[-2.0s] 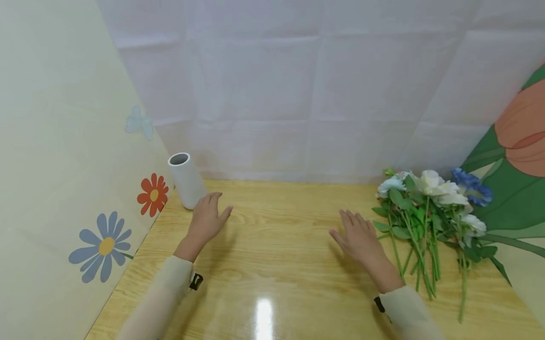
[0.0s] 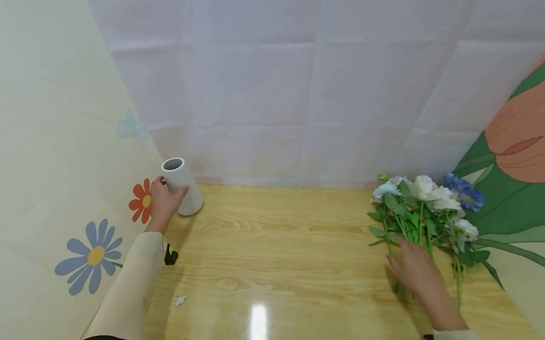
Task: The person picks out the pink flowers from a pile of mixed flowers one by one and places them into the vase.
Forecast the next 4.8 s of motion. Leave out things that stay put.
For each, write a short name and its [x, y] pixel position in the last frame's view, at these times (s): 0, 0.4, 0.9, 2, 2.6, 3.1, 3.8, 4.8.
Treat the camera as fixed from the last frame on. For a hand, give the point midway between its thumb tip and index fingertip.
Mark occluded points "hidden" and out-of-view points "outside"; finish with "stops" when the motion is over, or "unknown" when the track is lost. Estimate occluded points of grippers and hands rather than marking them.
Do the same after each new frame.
white ceramic vase: [183, 186] [184, 186] [183, 187] [192, 199] [199, 206] [204, 211] [213, 216] [231, 225]
white open flower on bare stem: [422, 208] [422, 208] [422, 208] [421, 208] [399, 196] [366, 198] [342, 209] [340, 215]
left hand: [185, 182] [188, 175] [188, 173] [200, 184] [207, 192] [212, 196] [223, 202] [243, 211]
right hand: [404, 246] [416, 250] [418, 251] [432, 254] [417, 244] [388, 243] [367, 245] [370, 248]

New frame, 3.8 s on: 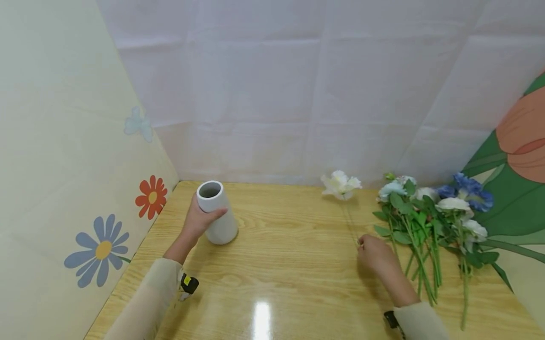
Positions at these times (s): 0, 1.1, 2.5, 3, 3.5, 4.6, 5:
white ceramic vase: [217, 212] [235, 222] [243, 229] stops
pale blue leafy flower sprig: [404, 214] [404, 214] [404, 214] [406, 212] [408, 209] [365, 202] [344, 208]
left hand: [227, 199] [246, 208] [255, 214] stops
right hand: [371, 244] [374, 247] [430, 257] unknown

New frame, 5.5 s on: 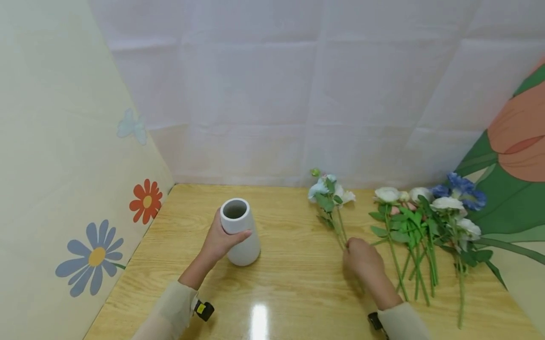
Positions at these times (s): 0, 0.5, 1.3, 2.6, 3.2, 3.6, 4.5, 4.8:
white rose with leafy stem: [389, 236] [389, 236] [389, 236] [390, 235] [390, 232] [386, 228] [375, 218] [363, 218]
right hand: [359, 249] [355, 257] [376, 248] [405, 271] [409, 269] unknown

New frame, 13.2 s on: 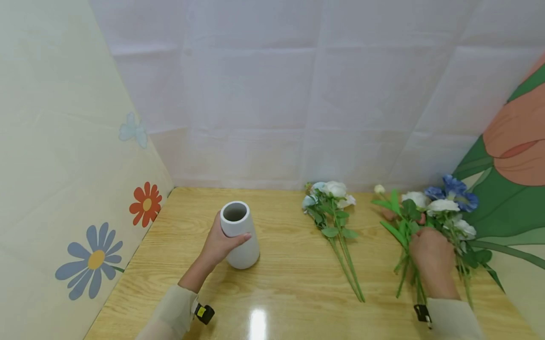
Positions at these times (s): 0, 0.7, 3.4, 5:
cream tulip: [399, 218] [369, 222] [365, 234] [365, 234]
white rose with leafy stem: [418, 226] [418, 226] [407, 218] [363, 226]
right hand: [428, 237] [388, 240] [415, 250] [381, 254]

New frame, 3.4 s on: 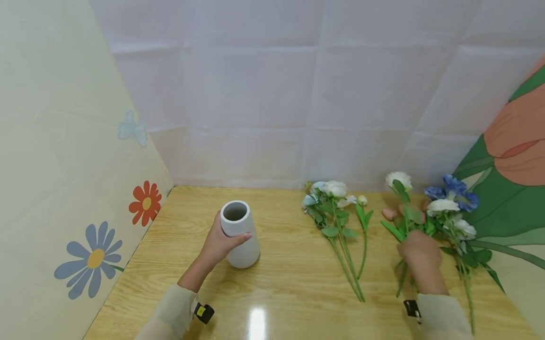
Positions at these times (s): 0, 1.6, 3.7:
white rose with leafy stem: [408, 218] [363, 226] [362, 226]
right hand: [416, 250] [381, 254] unknown

